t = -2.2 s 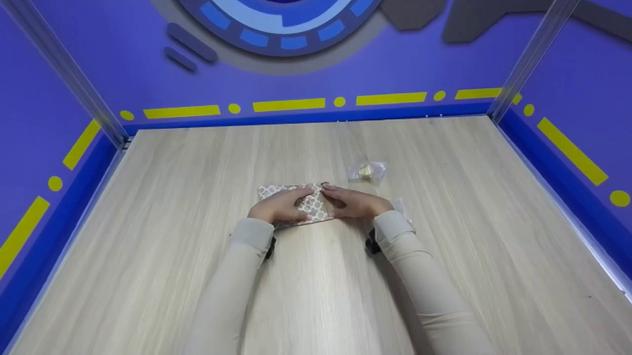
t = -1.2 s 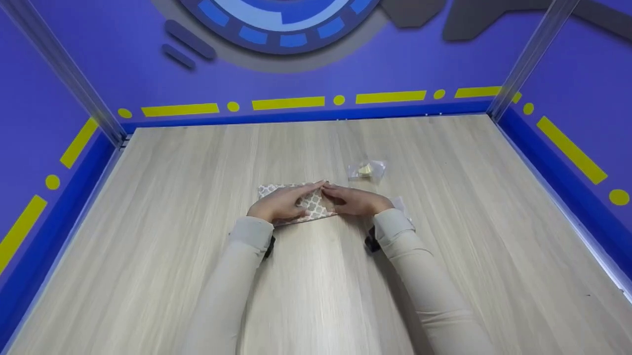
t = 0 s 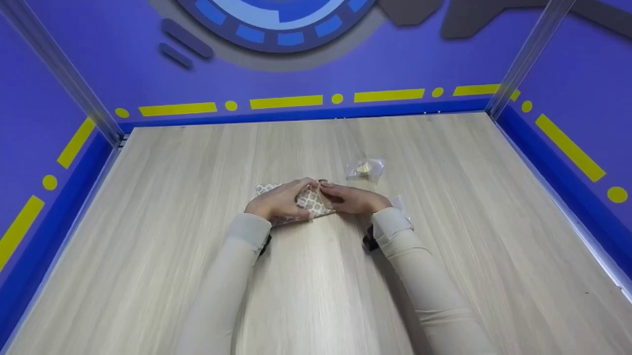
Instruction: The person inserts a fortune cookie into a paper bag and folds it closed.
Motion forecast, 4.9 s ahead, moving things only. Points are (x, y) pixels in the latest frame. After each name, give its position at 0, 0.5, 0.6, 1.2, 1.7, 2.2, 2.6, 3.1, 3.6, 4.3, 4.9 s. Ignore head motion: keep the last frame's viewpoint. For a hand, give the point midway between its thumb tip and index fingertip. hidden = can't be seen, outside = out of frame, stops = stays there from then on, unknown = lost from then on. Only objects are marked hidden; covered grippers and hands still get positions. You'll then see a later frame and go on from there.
right hand: (329, 201) (327, 202) (328, 203) (327, 203) (328, 204) (330, 205) (334, 202) (345, 187) (365, 169) (386, 164) (387, 169)

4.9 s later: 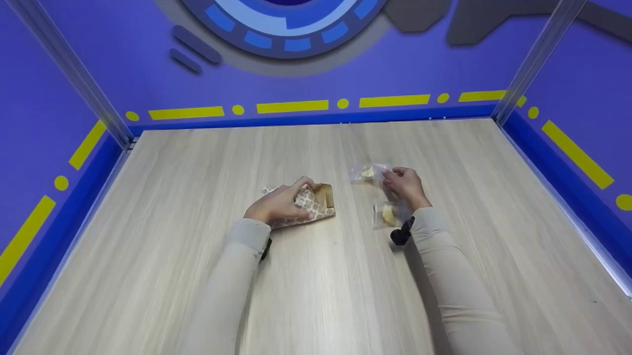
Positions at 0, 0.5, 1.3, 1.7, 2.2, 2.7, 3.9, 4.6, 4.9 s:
fortune cookie in clear wrapper: (369, 175) (368, 175) (364, 176) (366, 176) (364, 175) (361, 173) (345, 183) (336, 192) (333, 195)
right hand: (392, 174) (387, 178) (385, 184) (386, 183) (384, 179) (381, 177) (364, 184) (356, 193) (351, 195)

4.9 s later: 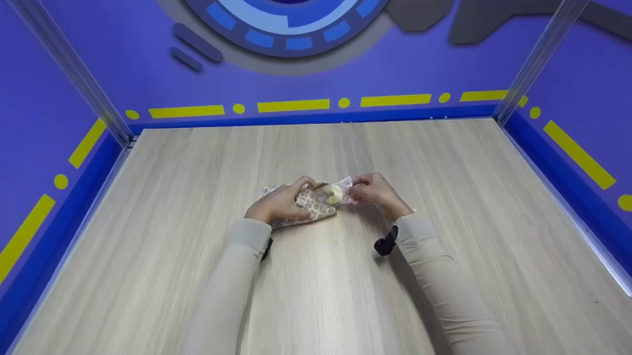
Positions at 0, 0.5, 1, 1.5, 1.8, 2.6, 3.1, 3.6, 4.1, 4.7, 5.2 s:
fortune cookie in clear wrapper: (334, 194) (328, 195) (324, 196) (320, 196) (319, 197) (317, 194) (317, 194) hidden hidden hidden hidden
right hand: (352, 195) (347, 196) (340, 197) (334, 198) (332, 199) (324, 201) (324, 199) (332, 188) (327, 189) (319, 192) (317, 192)

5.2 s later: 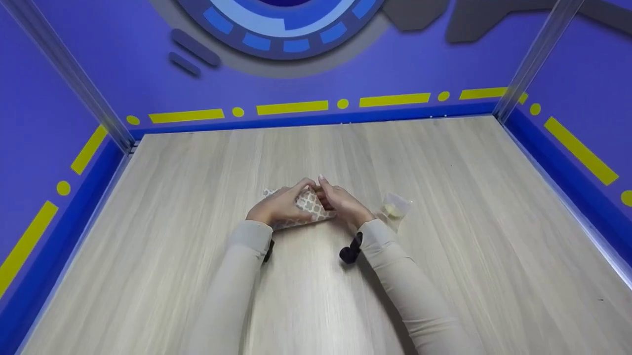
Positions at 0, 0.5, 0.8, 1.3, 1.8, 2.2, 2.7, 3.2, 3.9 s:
right hand: (317, 193) (323, 193) (328, 189) (343, 179) (360, 180) (375, 183) (390, 183) (395, 192) (395, 201)

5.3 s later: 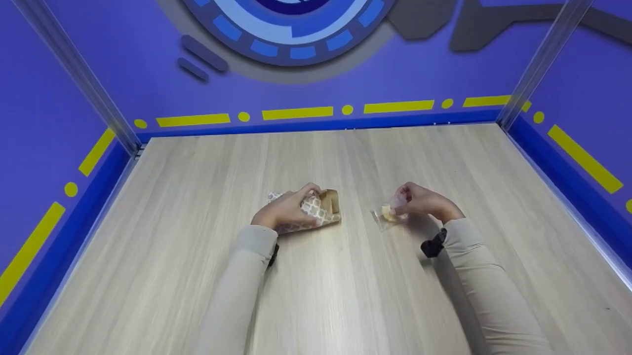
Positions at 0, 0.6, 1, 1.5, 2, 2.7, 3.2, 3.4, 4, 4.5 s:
fortune cookie in clear wrapper: (390, 213) (388, 202) (385, 196) (380, 194) (372, 190) (358, 191) (349, 195) (347, 196) (343, 199) (340, 201)
right hand: (399, 208) (400, 197) (401, 192) (398, 189) (390, 186) (375, 188) (365, 191) (363, 193) (359, 197) (356, 196)

